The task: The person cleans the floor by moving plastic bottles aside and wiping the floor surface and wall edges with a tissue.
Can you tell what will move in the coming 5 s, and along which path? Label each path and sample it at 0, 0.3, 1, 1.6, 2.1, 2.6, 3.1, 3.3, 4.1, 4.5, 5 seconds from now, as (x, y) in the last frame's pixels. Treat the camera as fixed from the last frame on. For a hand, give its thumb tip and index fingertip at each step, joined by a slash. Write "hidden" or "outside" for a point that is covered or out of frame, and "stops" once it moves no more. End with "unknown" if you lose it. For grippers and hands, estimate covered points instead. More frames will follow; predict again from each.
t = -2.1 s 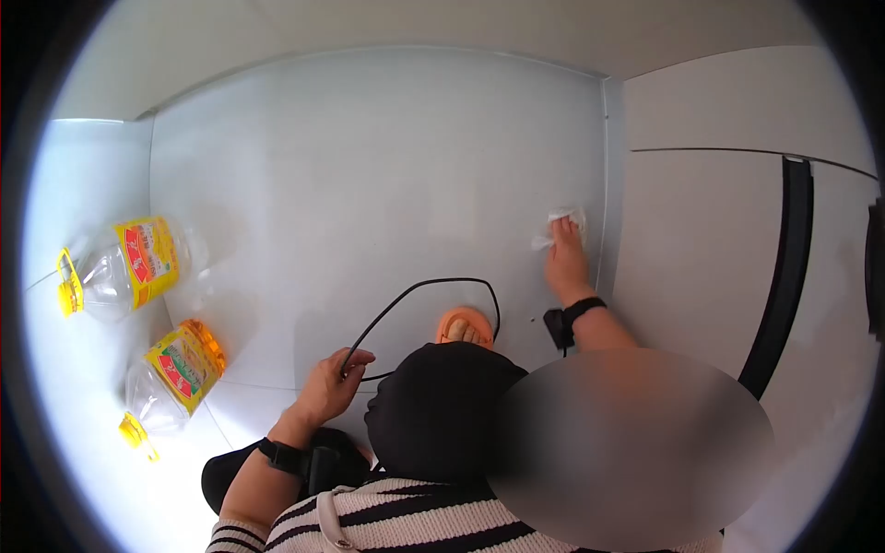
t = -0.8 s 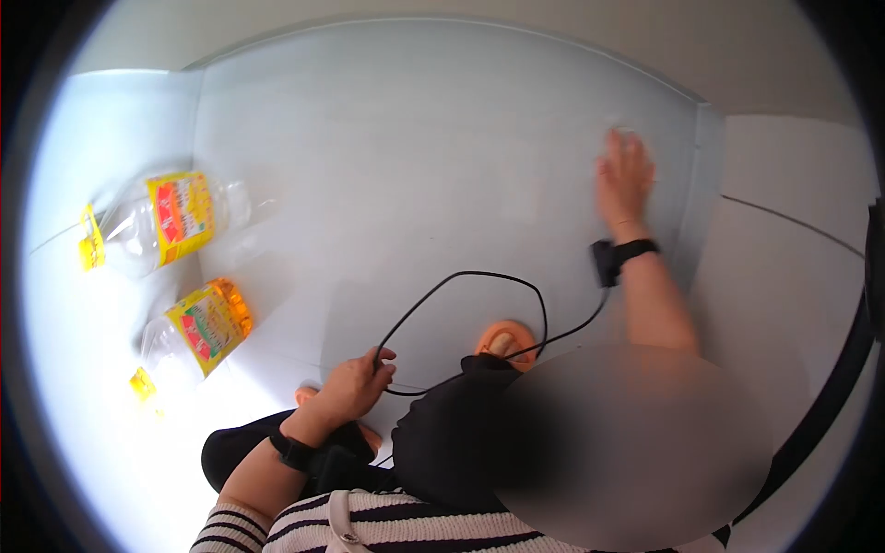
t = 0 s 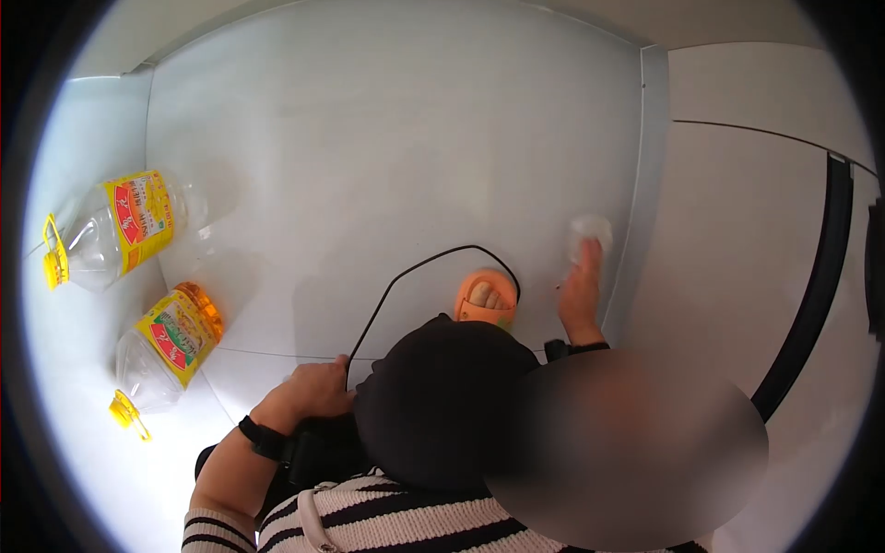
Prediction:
white tissue: (589, 236) (565, 251) (308, 245) (559, 73) (420, 116) (310, 64) (278, 74) (195, 85) (160, 165) (150, 200) (216, 278)
empty plastic oil bottle with yellow cap: (120, 228) (120, 228) (120, 228) (120, 228) (120, 228) (120, 228) (116, 226) (105, 252) (206, 455) (239, 484) (222, 466)
left hand: (350, 390)/(342, 365) (317, 356)/(330, 312) (336, 370)/(352, 349) (377, 344)/(392, 319) (391, 329)/(400, 301) (147, 305)/(98, 281) unknown
right hand: (576, 264)/(586, 237) (542, 271)/(560, 245) (336, 257)/(310, 237) (531, 86)/(556, 64) (440, 119)/(431, 90) (308, 95)/(290, 82) (297, 101)/(270, 71) (213, 96)/(191, 68) (243, 292)/(233, 295) (165, 208)/(148, 202) (241, 277)/(220, 277)

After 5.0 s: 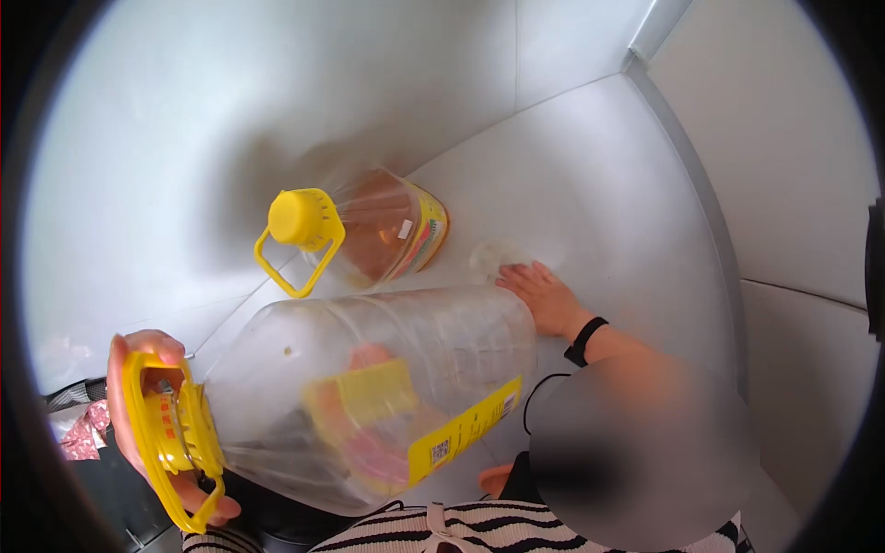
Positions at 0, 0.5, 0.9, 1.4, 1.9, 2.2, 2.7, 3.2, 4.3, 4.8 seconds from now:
white tissue: (495, 263) (584, 150) (553, 297) (682, 347) (518, 358) (569, 369) outside hidden (432, 533) (503, 524)
empty plastic oil bottle with yellow cap: (359, 398) (421, 250) (529, 104) (518, 103) stops
left hand: (213, 491)/(124, 328) (335, 415)/(173, 176) (615, 105)/outside (570, 63)/outside (363, 86)/(378, 5) (280, 140)/(286, 69) (271, 136)/(260, 60) (256, 111)/(276, 57) (383, 521)/(419, 485) (422, 526)/(452, 503)
right hand: (515, 296)/(500, 269) (569, 185)/(576, 158) (536, 338)/(541, 310) (676, 371)/(687, 348) (521, 383)/(515, 368) (597, 388)/(591, 373) outside unknown

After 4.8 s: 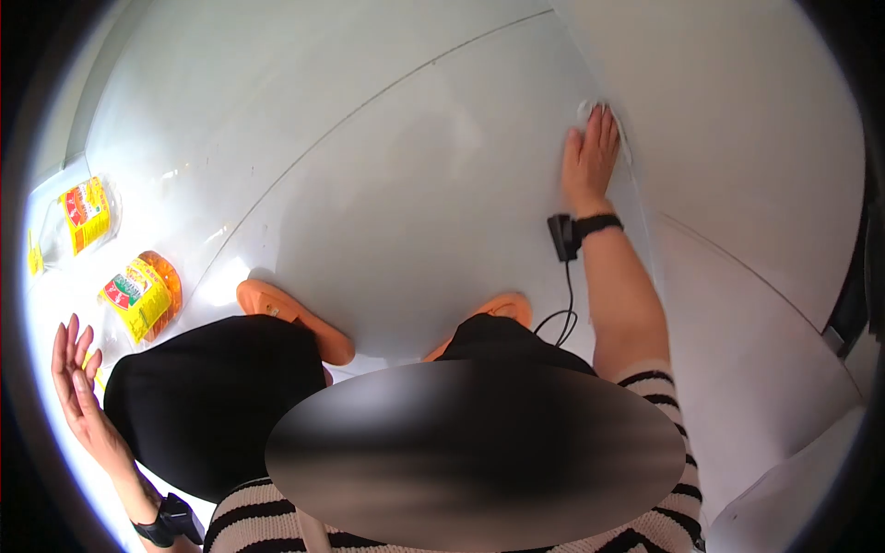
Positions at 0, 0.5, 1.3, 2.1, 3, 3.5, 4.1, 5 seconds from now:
white tissue: (597, 116) (608, 120) (601, 104) (599, 120) (608, 149) (531, 135) (633, 192) (623, 228)
left hand: (72, 367)/(61, 321) (141, 420)/(107, 290) (170, 421)/(124, 287) (163, 432)/(109, 328) (154, 397)/(125, 300) (177, 431)/(158, 295) (167, 343)/(164, 253) (180, 349)/(176, 255)
right hand: (575, 129)/(600, 106) (600, 138)/(604, 108) (583, 126)/(594, 94) (592, 154)/(606, 123) (588, 195)/(590, 158) (536, 176)/(540, 132) (622, 221)/(632, 190) (582, 242)/(618, 231)

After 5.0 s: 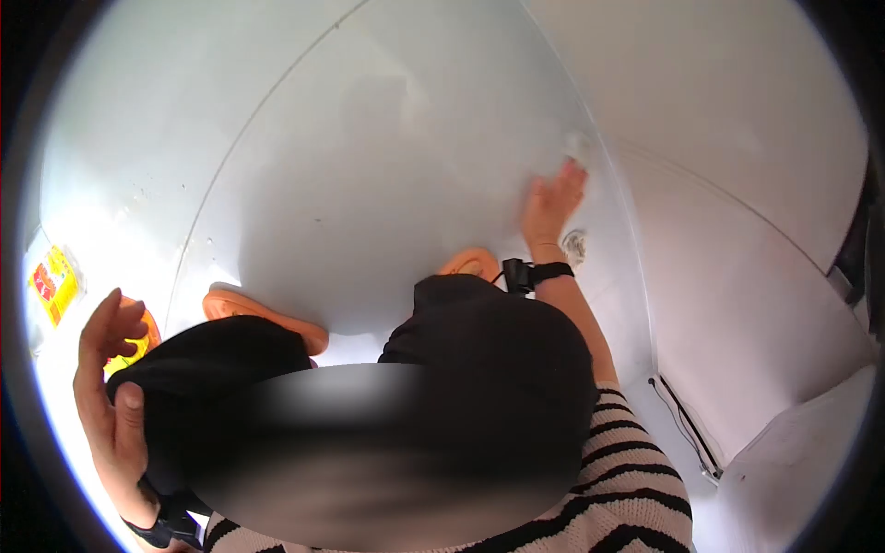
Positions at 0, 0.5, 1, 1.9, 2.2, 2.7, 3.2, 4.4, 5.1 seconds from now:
white tissue: (575, 152) (633, 226) (602, 128) (601, 138) (634, 225) (609, 167) (531, 13) outside outside
left hand: (132, 380)/(116, 289) (134, 361)/(108, 296) (187, 408)/(129, 281) (154, 419)/(112, 315) (182, 407)/(128, 307) (171, 409)/(119, 326) (144, 428)/(101, 363) (197, 536)/(173, 503) (213, 536)/(210, 514)
right hand: (534, 173)/(571, 156) (604, 208)/(609, 213) (573, 127)/(602, 116) (599, 134)/(603, 123) (633, 216)/(637, 212) (619, 164)/(620, 151) (548, 2)/outside outside outside

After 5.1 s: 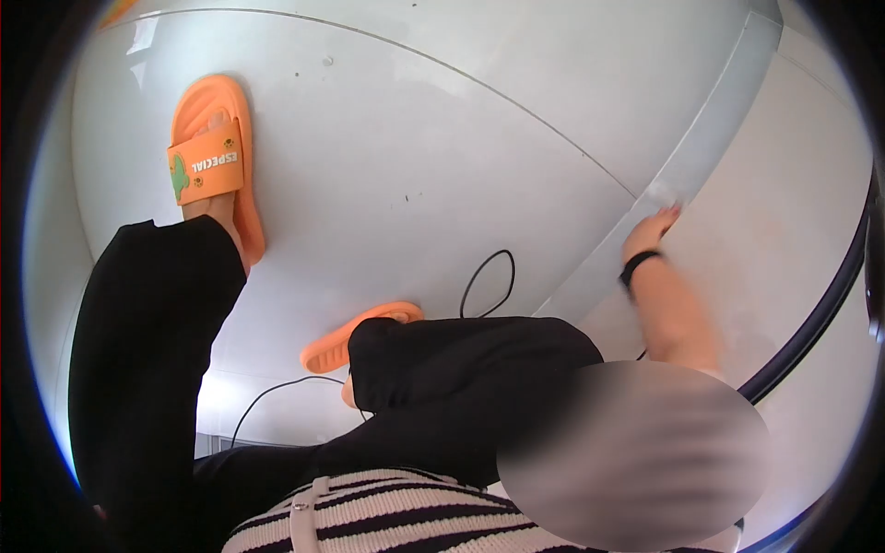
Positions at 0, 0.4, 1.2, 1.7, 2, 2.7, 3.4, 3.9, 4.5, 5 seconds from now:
white tissue: (664, 198) (632, 230) (619, 224) (620, 203) (631, 195) (613, 177) (612, 199) (381, 25) (592, 215) (517, 124)
right hand: (638, 237)/(653, 214) (636, 250)/(645, 234) (596, 245)/(612, 220) (616, 211)/(624, 192) (638, 198)/(636, 198) (617, 182)/(616, 176) (616, 186)/(617, 185) (393, 14)/(400, 12) (590, 206)/(592, 204) (530, 133)/(536, 121)

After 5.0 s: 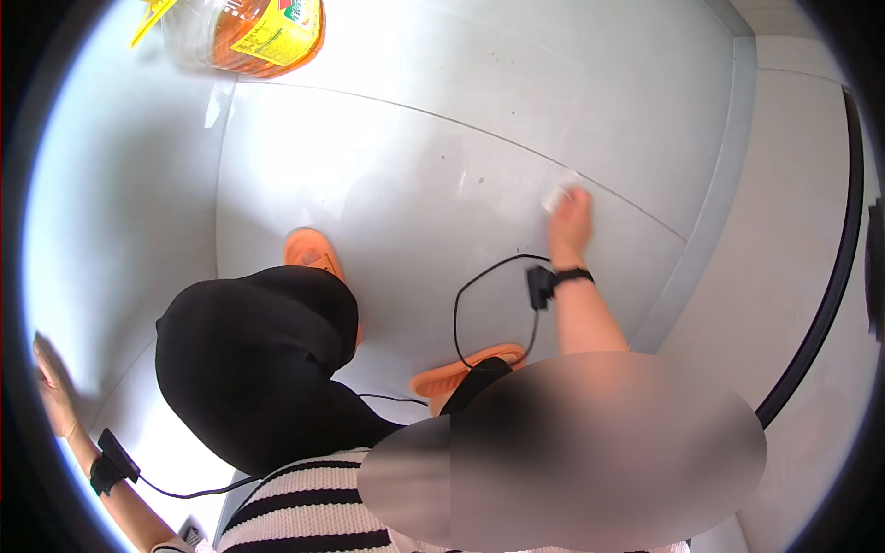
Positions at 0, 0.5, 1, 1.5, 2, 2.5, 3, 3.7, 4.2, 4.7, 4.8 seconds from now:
white tissue: (560, 192) (464, 130) (462, 153) (656, 221) (669, 224) (673, 235) (648, 215) (622, 202) (647, 219) (577, 180) (610, 195)
right hand: (567, 196)/(571, 189) (478, 143)/(482, 139) (469, 167)/(475, 163) (655, 227)/(658, 225) (666, 232)/(668, 230) (675, 231)/(678, 230) (660, 218)/(660, 219) (642, 203)/(641, 203) (652, 213)/(652, 212) (594, 181)/(593, 178) (622, 193)/(622, 191)

